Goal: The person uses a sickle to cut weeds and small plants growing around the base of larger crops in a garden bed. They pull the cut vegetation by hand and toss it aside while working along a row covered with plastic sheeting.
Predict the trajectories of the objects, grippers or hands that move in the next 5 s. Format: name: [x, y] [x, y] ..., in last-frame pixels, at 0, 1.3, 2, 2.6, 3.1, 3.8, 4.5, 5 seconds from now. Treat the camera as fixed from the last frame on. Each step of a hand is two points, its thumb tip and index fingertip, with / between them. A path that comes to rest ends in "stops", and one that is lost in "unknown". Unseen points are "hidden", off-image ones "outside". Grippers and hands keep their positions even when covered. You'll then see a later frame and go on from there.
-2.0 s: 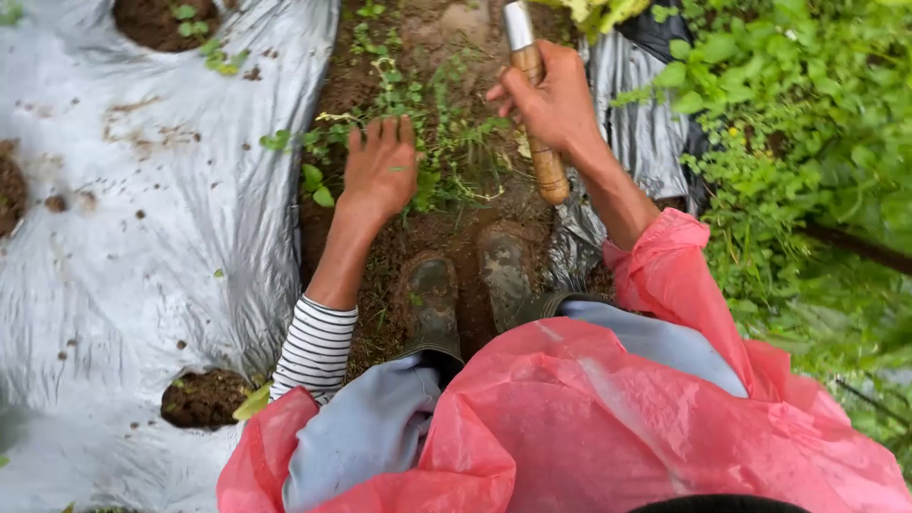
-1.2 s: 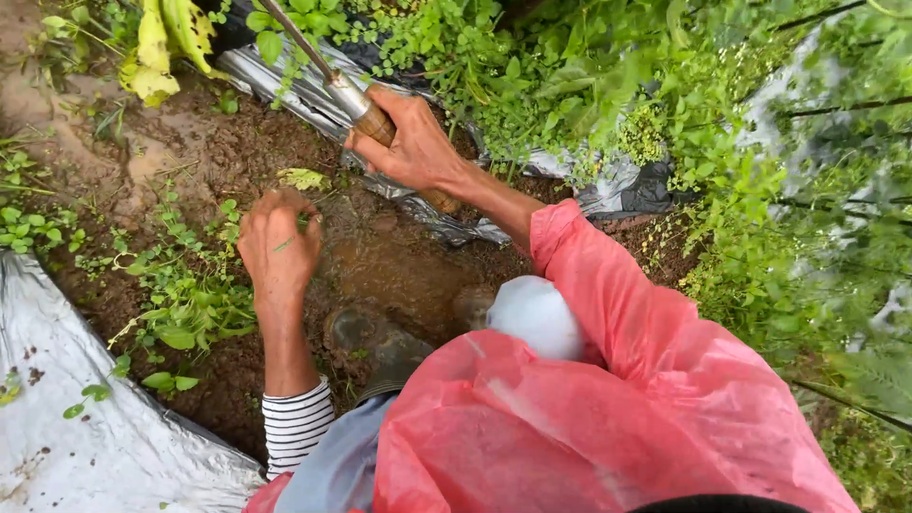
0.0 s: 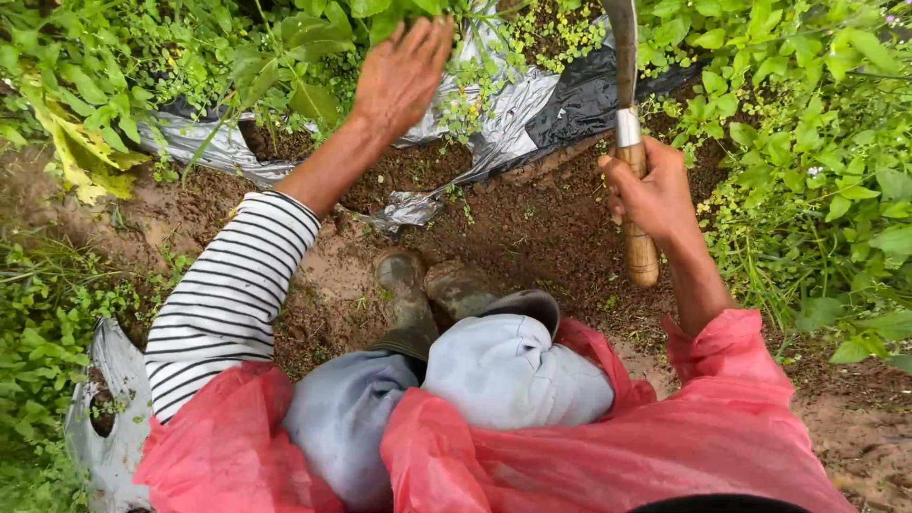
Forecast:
sickle with wooden handle: [628, 125] [548, 114] [526, 129] [548, 114] [550, 133] [563, 130] [536, 159] [541, 137]
left hand: [430, 67]/[451, 18] [372, 89]/[380, 76] [397, 102]/[398, 92] [371, 109]/[381, 94] [371, 122]/[378, 112] [385, 81]/[377, 77] [376, 83]/[379, 76] [378, 77]/[374, 71]
right hand: [603, 165]/[611, 168] [534, 141]/[539, 166] [520, 164]/[526, 179] [533, 143]/[539, 170] [539, 166]/[545, 182] [546, 165]/[552, 174] [541, 197]/[542, 197] [543, 179]/[552, 191]

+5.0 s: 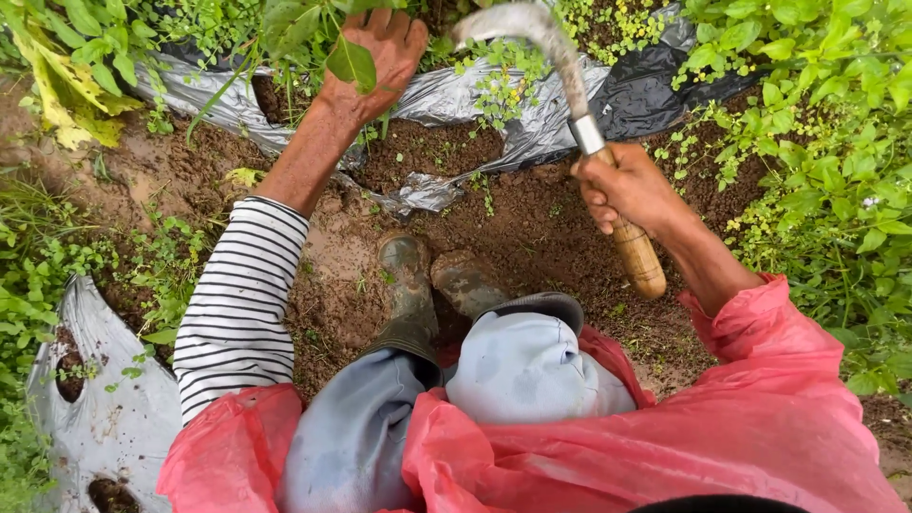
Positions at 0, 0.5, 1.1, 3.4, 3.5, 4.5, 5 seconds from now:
sickle with wooden handle: [583, 125] [594, 122] [589, 114] [520, 107] [538, 110] [534, 114] [497, 110]
bunch of leafy weeds: hidden hidden hidden [311, 68] [306, 72] [277, 60] [303, 76]
left hand: [403, 37]/[399, 30] [399, 36]/[395, 36] [382, 56]/[424, 45] [320, 13]/[342, 5] [359, 67]/[369, 30] [330, 78]/[318, 49] [335, 98]/[337, 85]
right hand: [578, 172]/[588, 186] [578, 174]/[584, 186] [568, 166]/[573, 174] [512, 156]/[512, 161] [523, 157]/[520, 164] [522, 170]/[519, 177] [493, 156]/[492, 161]

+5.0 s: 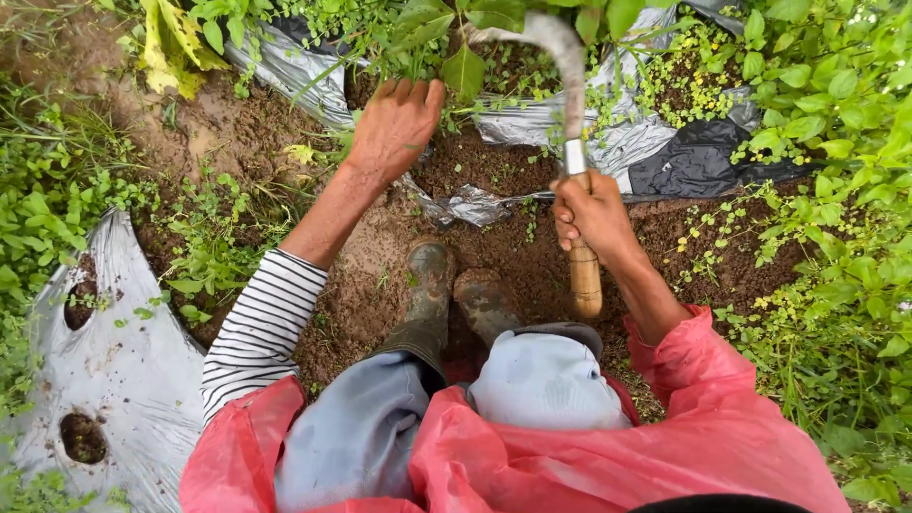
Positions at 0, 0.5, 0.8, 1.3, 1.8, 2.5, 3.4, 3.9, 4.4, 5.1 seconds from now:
sickle with wooden handle: [574, 148] [559, 157] [582, 139] [557, 143] [531, 157] [564, 147] [546, 134] [562, 90] [537, 91] [532, 93]
bunch of leafy weeds: [399, 78] [366, 52] [346, 66] [402, 96] [405, 104] [397, 28] [324, 34] hidden hidden hidden
left hand: [421, 104]/[427, 93] [356, 53]/[366, 45] [313, 61]/[328, 53] [402, 122]/[410, 108] [400, 127]/[410, 106] [393, 73]/[396, 62] [302, 45]/[306, 34] [429, 44]/[420, 31] [409, 23]/[406, 20] [384, 44]/[392, 28]
right hand: [559, 189]/[557, 194] [549, 196]/[548, 201] [552, 181]/[553, 188] [542, 185]/[542, 192] [535, 185]/[531, 193] [551, 188]/[552, 201] [534, 171]/[543, 177] [550, 127]/[560, 129] [535, 134]/[542, 138] [519, 134]/[526, 139]

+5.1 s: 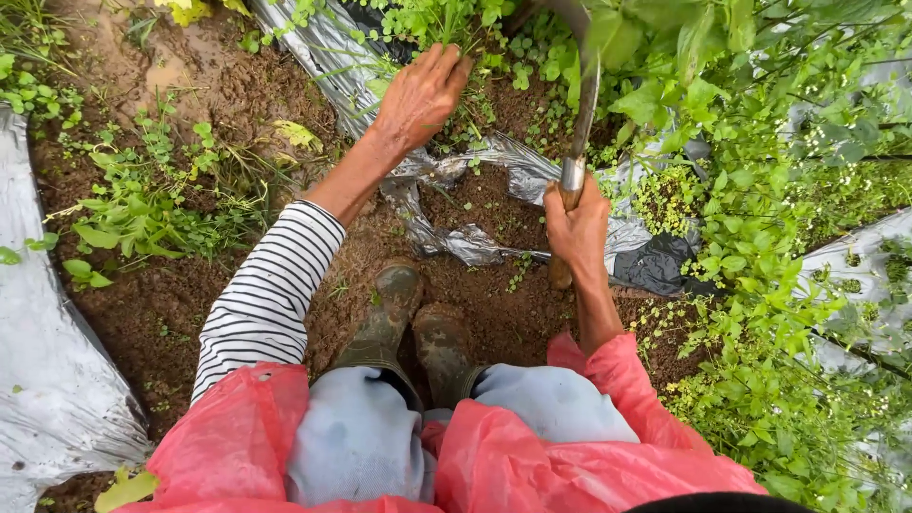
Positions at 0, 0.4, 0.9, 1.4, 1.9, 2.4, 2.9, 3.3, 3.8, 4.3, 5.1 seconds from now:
sickle with wooden handle: [574, 164] [551, 168] [549, 177] [554, 179] [548, 179] [556, 190] [557, 190] [534, 193] [565, 198] [555, 184] [522, 189]
clump of grass and small weeds: [449, 31] [436, 33] [441, 46] [441, 48] [440, 44] [436, 42] [453, 32] [440, 47] [449, 38] [440, 33] [422, 60]
left hand: [449, 67]/[462, 56] [435, 69]/[456, 52] [438, 88]/[460, 70] [446, 101]/[463, 72] [433, 101]/[464, 78] [407, 101]/[457, 72] [455, 69]/[448, 71] [402, 105]/[447, 72] [404, 83]/[478, 35] [416, 72]/[440, 59] [368, 100]/[421, 83]
right hand: [551, 194]/[554, 200] [536, 195]/[538, 198] [538, 208]/[541, 208] [545, 210]/[547, 212] [540, 212]/[540, 215] [539, 223]/[544, 225] [539, 219]/[544, 227] [530, 220]/[531, 223] [549, 227]/[549, 233] [536, 215]/[542, 225] [514, 215]/[521, 226]

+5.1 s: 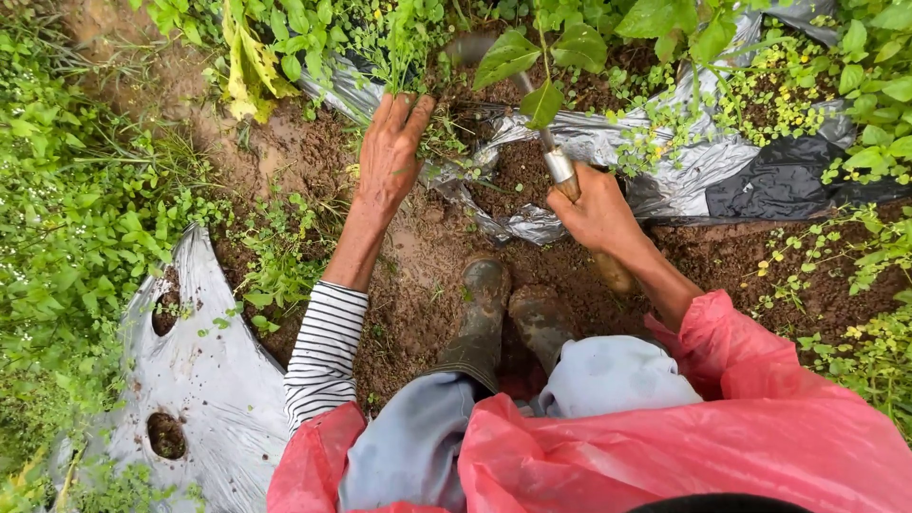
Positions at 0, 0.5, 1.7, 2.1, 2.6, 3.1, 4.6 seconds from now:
sickle with wooden handle: [556, 158] [578, 148] [607, 142] [606, 146] [440, 187] [533, 138] [544, 120]
clump of grass and small weeds: [410, 80] [426, 103] [476, 73] [472, 96] [322, 225] [302, 216] [302, 216]
handful of small-leaved weeds: hidden hidden hidden hidden hidden [388, 50] [382, 29]
left hand: [385, 133]/[423, 97] [422, 146]/[439, 101] [452, 90]/[487, 43] [448, 84]/[462, 80] [337, 247]/[296, 197] [387, 172]/[380, 150] [392, 70]/[392, 54]
right hand: [555, 188]/[566, 196] [566, 185]/[576, 193] [593, 177]/[602, 187] [588, 179]/[599, 188] [446, 216]/[459, 216] [521, 177]/[533, 178] [527, 157]/[531, 162]

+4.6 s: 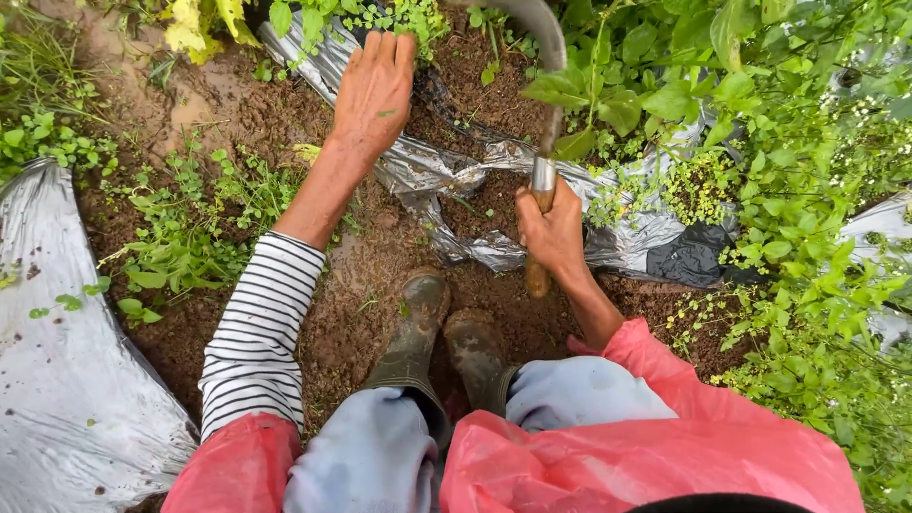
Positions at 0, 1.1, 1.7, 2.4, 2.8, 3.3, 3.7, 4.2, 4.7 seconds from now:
sickle with wooden handle: [544, 162] [540, 147] [530, 135] [549, 150] [513, 156] [517, 143] [529, 151] [527, 158] [531, 142]
handful of small-leaved weeds: [410, 23] [406, 42] [401, 51] [425, 42] [396, 36] [388, 33] [398, 22] [415, 39] [431, 54]
left hand: [399, 66]/[404, 51] [395, 90]/[405, 80] [390, 86]/[391, 82] [382, 59]/[405, 59] [370, 50]/[384, 33] [388, 24]/[368, 19] [383, 3]/outside [419, 11]/outside [402, 77]/[417, 59]
right hand: [519, 192]/[522, 197] [512, 176]/[513, 179] [505, 173]/[507, 175] [521, 181]/[522, 188] [509, 192]/[513, 194] [503, 185]/[503, 186] [514, 188]/[519, 193] [514, 190]/[516, 193] [512, 180]/[513, 190]

